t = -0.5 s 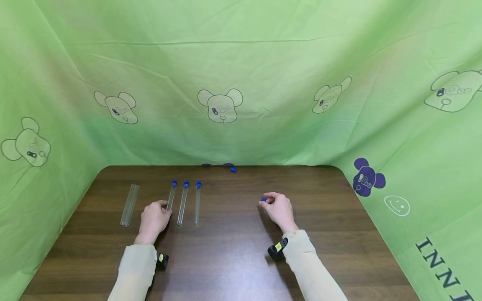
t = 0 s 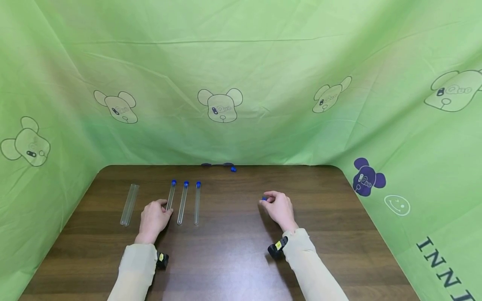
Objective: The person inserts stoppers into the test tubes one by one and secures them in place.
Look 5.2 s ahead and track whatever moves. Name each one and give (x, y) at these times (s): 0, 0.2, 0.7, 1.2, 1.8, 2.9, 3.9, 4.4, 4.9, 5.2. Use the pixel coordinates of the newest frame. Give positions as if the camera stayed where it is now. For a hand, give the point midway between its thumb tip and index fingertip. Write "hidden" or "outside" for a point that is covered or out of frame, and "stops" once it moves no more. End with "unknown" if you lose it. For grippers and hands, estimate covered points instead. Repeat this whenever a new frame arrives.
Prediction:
clear test tube: (132, 205) (132, 205) (132, 205) (132, 205) (132, 205) (133, 200) (147, 206) (148, 202) (153, 197) (157, 196)
left hand: (181, 205) (181, 205) (176, 203) (159, 199) (152, 203) (150, 207) (155, 211) (158, 208) (161, 203) (165, 202)

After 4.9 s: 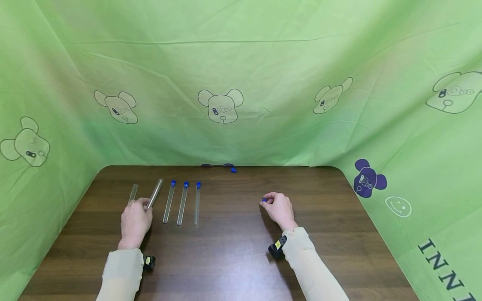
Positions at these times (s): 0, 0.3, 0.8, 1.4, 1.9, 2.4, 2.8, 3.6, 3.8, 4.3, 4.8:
clear test tube: (152, 199) (156, 198) (162, 197) (176, 194) (184, 194) (193, 195) (203, 196) (224, 202) (228, 202) (234, 206) (236, 206)
blue stopper: (264, 200) (265, 201) (265, 200) (267, 197) (268, 195) (266, 192) (265, 189) (259, 187) (257, 185) (254, 178) (248, 177)
left hand: (161, 204) (165, 203) (173, 202) (187, 199) (197, 197) (206, 197) (216, 199) (239, 204) (242, 206) (248, 208) (250, 209)
right hand: (274, 200) (275, 202) (276, 201) (278, 194) (278, 193) (277, 191) (276, 188) (270, 186) (268, 185) (265, 177) (260, 173)

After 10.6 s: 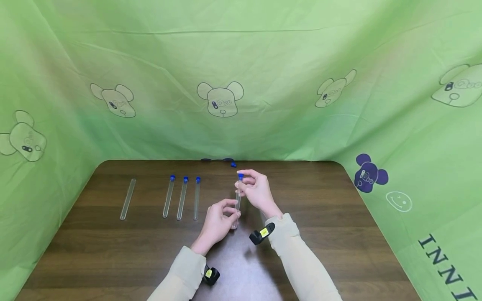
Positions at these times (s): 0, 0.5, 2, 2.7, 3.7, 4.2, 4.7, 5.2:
clear test tube: (238, 201) (238, 200) (237, 201) (235, 199) (217, 198) (207, 200) (194, 197) (170, 193)
blue stopper: (240, 176) (240, 175) (240, 175) (239, 172) (219, 172) (208, 174) (195, 170) (169, 167)
left hand: (252, 208) (252, 207) (252, 206) (249, 204) (231, 204) (220, 207) (207, 203) (184, 196)
right hand: (249, 178) (248, 177) (248, 176) (246, 174) (254, 169) (247, 165) (244, 167) (243, 170)

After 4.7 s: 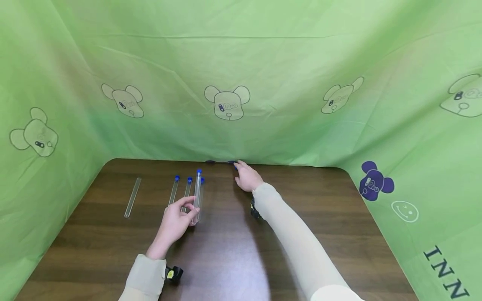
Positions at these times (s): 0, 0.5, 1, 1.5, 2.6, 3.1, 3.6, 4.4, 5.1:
clear test tube: (197, 197) (174, 193) (161, 194) (159, 197) stops
blue stopper: (200, 171) (174, 167) (162, 169) (161, 175) (163, 175) (166, 178) stops
blue stopper: hidden hidden hidden (240, 177) (241, 182) (240, 182) (244, 183) (245, 183) (250, 180)
left hand: (210, 204) (188, 197) (174, 197) (171, 200) (171, 198) (172, 199) (172, 199) (172, 198) (168, 196)
right hand: (248, 170) (246, 172) (246, 174) (250, 176) (249, 183) (250, 184) (254, 182) (256, 183) (260, 181)

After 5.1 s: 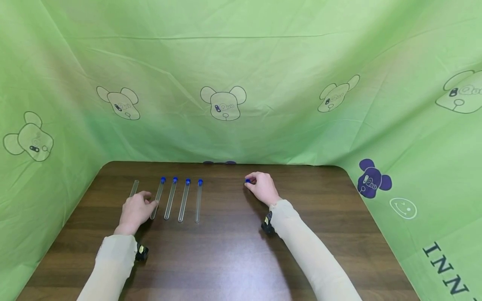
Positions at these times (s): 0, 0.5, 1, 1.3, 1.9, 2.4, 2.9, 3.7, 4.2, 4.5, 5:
clear test tube: (133, 193) (133, 193) (133, 193) (133, 193) (132, 199) (133, 200) (133, 198) (136, 187) (144, 182) (152, 179) (161, 182)
blue stopper: (248, 181) (255, 180) (260, 180) (261, 180) (266, 180) stops
left hand: (166, 198) (163, 195) (160, 193) (155, 194) (146, 199) (143, 202) (143, 201) (149, 189) (157, 185) (164, 183) (175, 186)
right hand: (258, 181) (266, 180) (271, 180) (272, 180) (276, 180) (277, 182) stops

